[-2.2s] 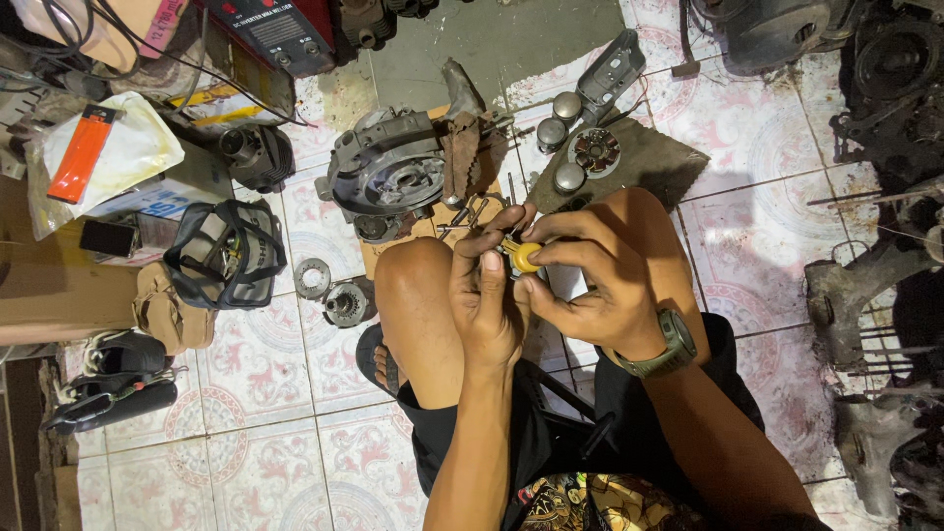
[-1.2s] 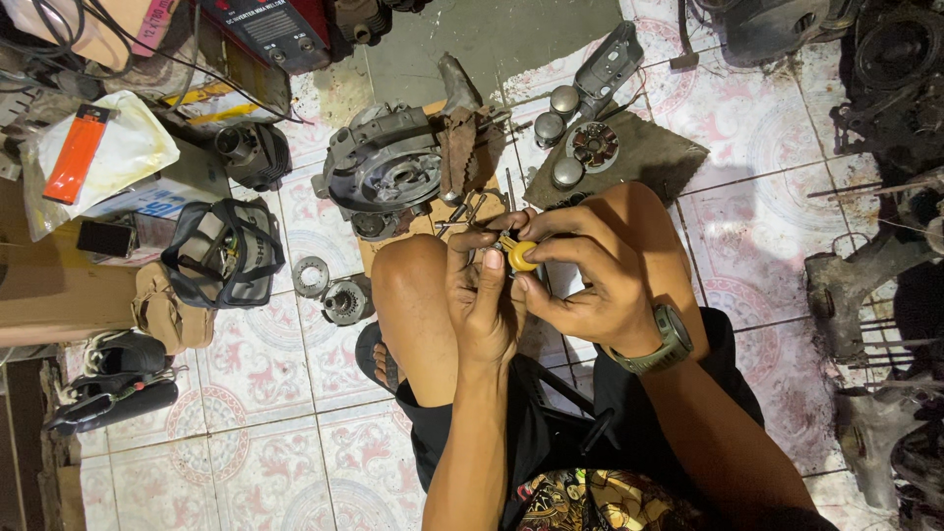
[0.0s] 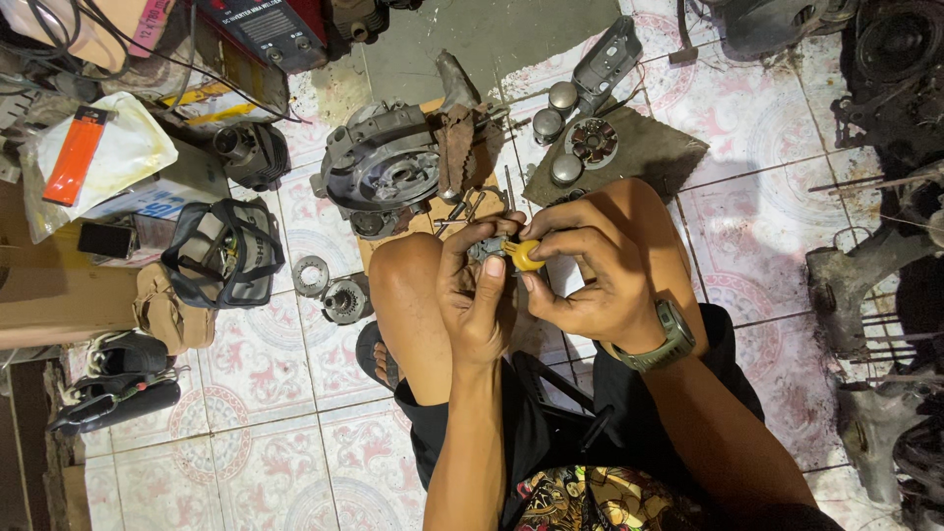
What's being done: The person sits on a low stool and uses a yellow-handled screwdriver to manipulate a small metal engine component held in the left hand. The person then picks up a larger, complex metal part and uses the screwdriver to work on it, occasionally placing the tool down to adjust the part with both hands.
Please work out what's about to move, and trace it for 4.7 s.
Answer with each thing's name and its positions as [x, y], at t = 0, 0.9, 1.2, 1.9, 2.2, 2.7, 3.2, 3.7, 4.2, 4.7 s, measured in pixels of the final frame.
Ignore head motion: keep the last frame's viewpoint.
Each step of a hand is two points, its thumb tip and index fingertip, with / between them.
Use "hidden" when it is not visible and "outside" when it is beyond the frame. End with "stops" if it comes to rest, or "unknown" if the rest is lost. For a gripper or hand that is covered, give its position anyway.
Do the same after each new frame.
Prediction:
small grey carburetor cover with yellow float: [506, 252] [509, 254] [510, 255] [523, 262] [527, 262] [534, 248] [599, 236] [614, 202] [652, 184] [683, 154]
left hand: [500, 255]/[490, 226] [508, 259]/[480, 224] [510, 260]/[469, 227] [531, 270]/[510, 248] [538, 272]/[517, 250] [530, 263]/[509, 209] [606, 266]/[568, 184] [615, 230]/[590, 166] [624, 200]/[615, 170] [589, 230]/[541, 202]
right hand: [521, 269]/[533, 257] [529, 268]/[543, 253] [531, 269]/[545, 251] [540, 267]/[538, 237] [544, 269]/[543, 242] [558, 259]/[557, 229] [616, 238]/[615, 209] [634, 216]/[608, 159] [660, 199]/[649, 170] [695, 165]/[697, 149]

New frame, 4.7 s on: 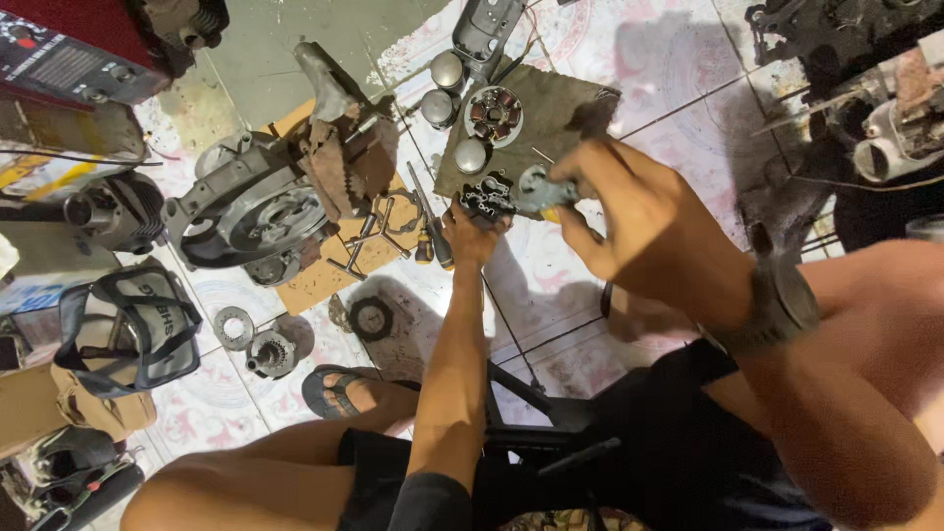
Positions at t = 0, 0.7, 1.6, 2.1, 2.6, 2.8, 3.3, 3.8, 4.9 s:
small grey carburetor cover with yellow float: [544, 193] [554, 122] [551, 140] stops
metal carburetor body with many holes: [487, 198] [492, 198] [471, 239] [469, 242] [460, 257] [465, 284] [441, 341] [404, 367] [422, 340]
left hand: [509, 219]/[454, 196] [501, 210]/[471, 197] [489, 245]/[457, 225] [482, 246]/[448, 227] [475, 263]/[435, 241] [482, 293]/[441, 268] [452, 341]/[416, 317] [390, 380]/[377, 346] [390, 337]/[399, 320]
right hand: [562, 203]/[558, 186] [574, 134]/[567, 107] [548, 144]/[559, 140] [565, 188]/[572, 178] [565, 173]/[571, 170] [565, 175]/[565, 175] [481, 201]/[484, 185] [384, 392]/[370, 390] [426, 318]/[421, 319]

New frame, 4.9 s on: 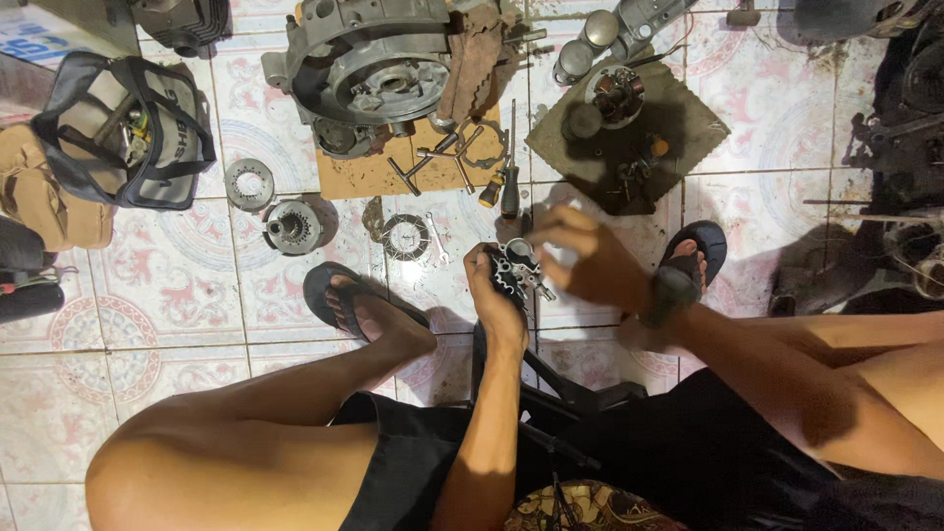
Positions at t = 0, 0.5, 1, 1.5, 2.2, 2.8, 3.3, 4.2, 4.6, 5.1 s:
metal carburetor body with many holes: [515, 271] [487, 263] [483, 261] [490, 270] [508, 278] [500, 274] [503, 272] [515, 276] stops
large screwdriver with black and yellow handle: [510, 174] [511, 173] [541, 153] [711, 138] [603, 176] [589, 168] [595, 167] [631, 223] [606, 228] [570, 233]
left hand: [485, 255]/[497, 243] [446, 254]/[473, 238] [442, 251]/[463, 242] [447, 254]/[471, 245] [461, 262]/[488, 249] [454, 255]/[480, 241] [458, 252]/[482, 237] [472, 258]/[490, 242] stops
right hand: [540, 250]/[533, 250] [506, 191]/[521, 178] [547, 178]/[552, 174] [729, 124]/[724, 118] [594, 199]/[603, 162] [601, 194]/[591, 169] [604, 193]/[582, 210] [574, 260]/[580, 217] [552, 271]/[561, 229] [555, 273]/[556, 267]

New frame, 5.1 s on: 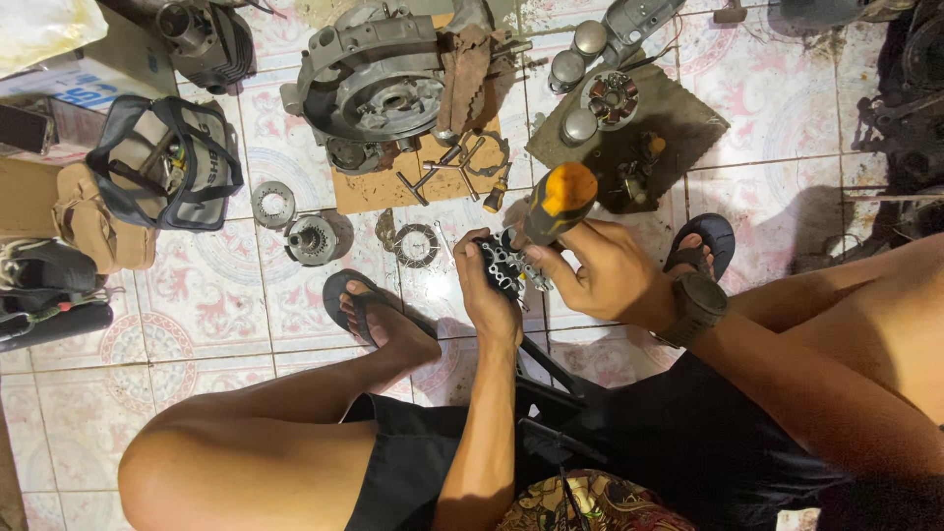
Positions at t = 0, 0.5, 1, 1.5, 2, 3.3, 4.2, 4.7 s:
metal carburetor body with many holes: [506, 265] [503, 264] [506, 265] [507, 265] [509, 264] [510, 268] [536, 290] hidden
large screwdriver with black and yellow handle: [549, 215] [535, 246] [554, 241] [543, 245] [547, 247] [527, 265] [583, 294] [612, 309]
left hand: [470, 247]/[486, 234] [467, 247]/[485, 234] [470, 246]/[490, 234] [470, 248]/[487, 238] [475, 248]/[494, 238] [482, 247]/[504, 236] [513, 247]/[532, 239] [535, 252]/[558, 251]
right hand: [534, 251]/[535, 245] [547, 259]/[548, 257] [522, 259]/[526, 244] [529, 268]/[539, 250] [523, 269]/[530, 251] [531, 272]/[541, 262] [541, 315]/[540, 242] [565, 353]/[557, 329]

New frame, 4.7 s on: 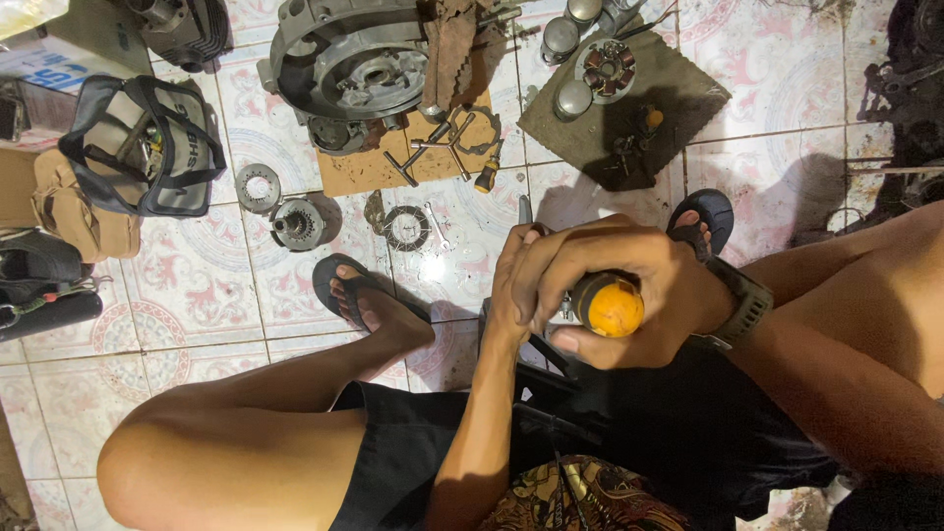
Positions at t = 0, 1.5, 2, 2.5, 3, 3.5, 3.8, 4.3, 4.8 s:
metal carburetor body with many holes: hidden [522, 255] [520, 254] [519, 251] [528, 237] [525, 237] [520, 248] [533, 242] [532, 237]
large screwdriver with black and yellow handle: [597, 299] [646, 174] [563, 174] [559, 211] [549, 209] [548, 197] [568, 224] stops
left hand: [525, 234]/[549, 232] [484, 233]/[501, 230] [481, 227]/[507, 221] [479, 224]/[464, 214] [496, 213]/[492, 210] [486, 208]/[509, 216] [485, 215]/[512, 224] [495, 210]/[528, 217] [498, 215]/[523, 213]
right hand: [546, 347]/[537, 322] [561, 205]/[560, 197] [547, 204]/[565, 197] [559, 229]/[572, 215] [563, 224]/[574, 194] [552, 173]/[550, 196] [565, 204]/[569, 194] [632, 137]/[655, 115] [624, 127]/[648, 103]

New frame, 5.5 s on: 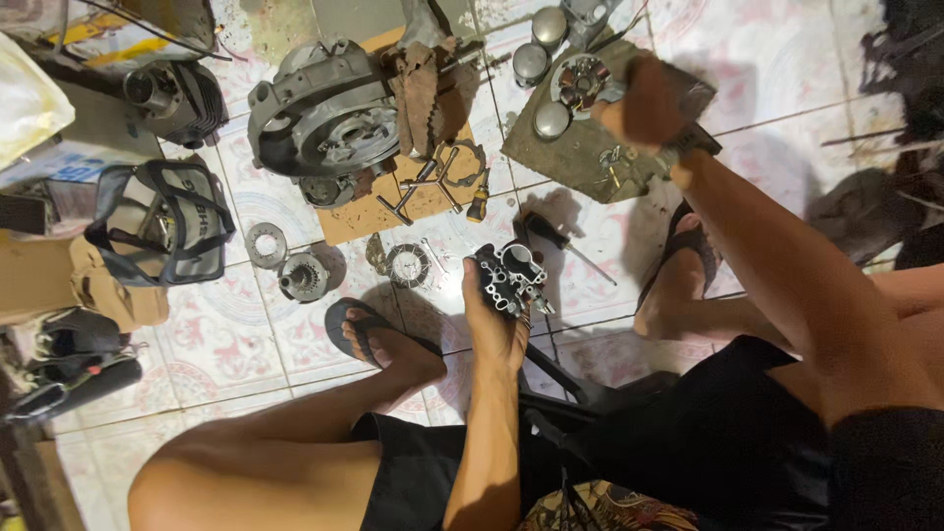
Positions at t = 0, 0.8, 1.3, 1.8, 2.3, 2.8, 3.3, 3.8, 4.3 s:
small grey carburetor cover with yellow float: [609, 100] [556, 244] [562, 247] [560, 247] [557, 246] [550, 248] [581, 200] [666, 50] [684, 74]
metal carburetor body with many holes: [510, 277] [510, 284] [513, 282] [513, 282] [514, 283] [513, 284] [515, 284] [581, 227] [637, 129]
left hand: [468, 262]/[495, 248] [454, 272]/[490, 256] [462, 271]/[492, 254] [464, 271]/[491, 253] [463, 272]/[493, 253] [462, 272]/[492, 254] [466, 273]/[490, 255] [550, 207]/[541, 201] [622, 99]/[613, 116]
right hand: [607, 110]/[634, 77] [555, 232]/[559, 202] [557, 224]/[561, 192] [560, 226]/[558, 196] [559, 228]/[564, 196] [558, 226]/[569, 198] [601, 176]/[603, 166] [692, 25]/[683, 31] [697, 60]/[701, 58]

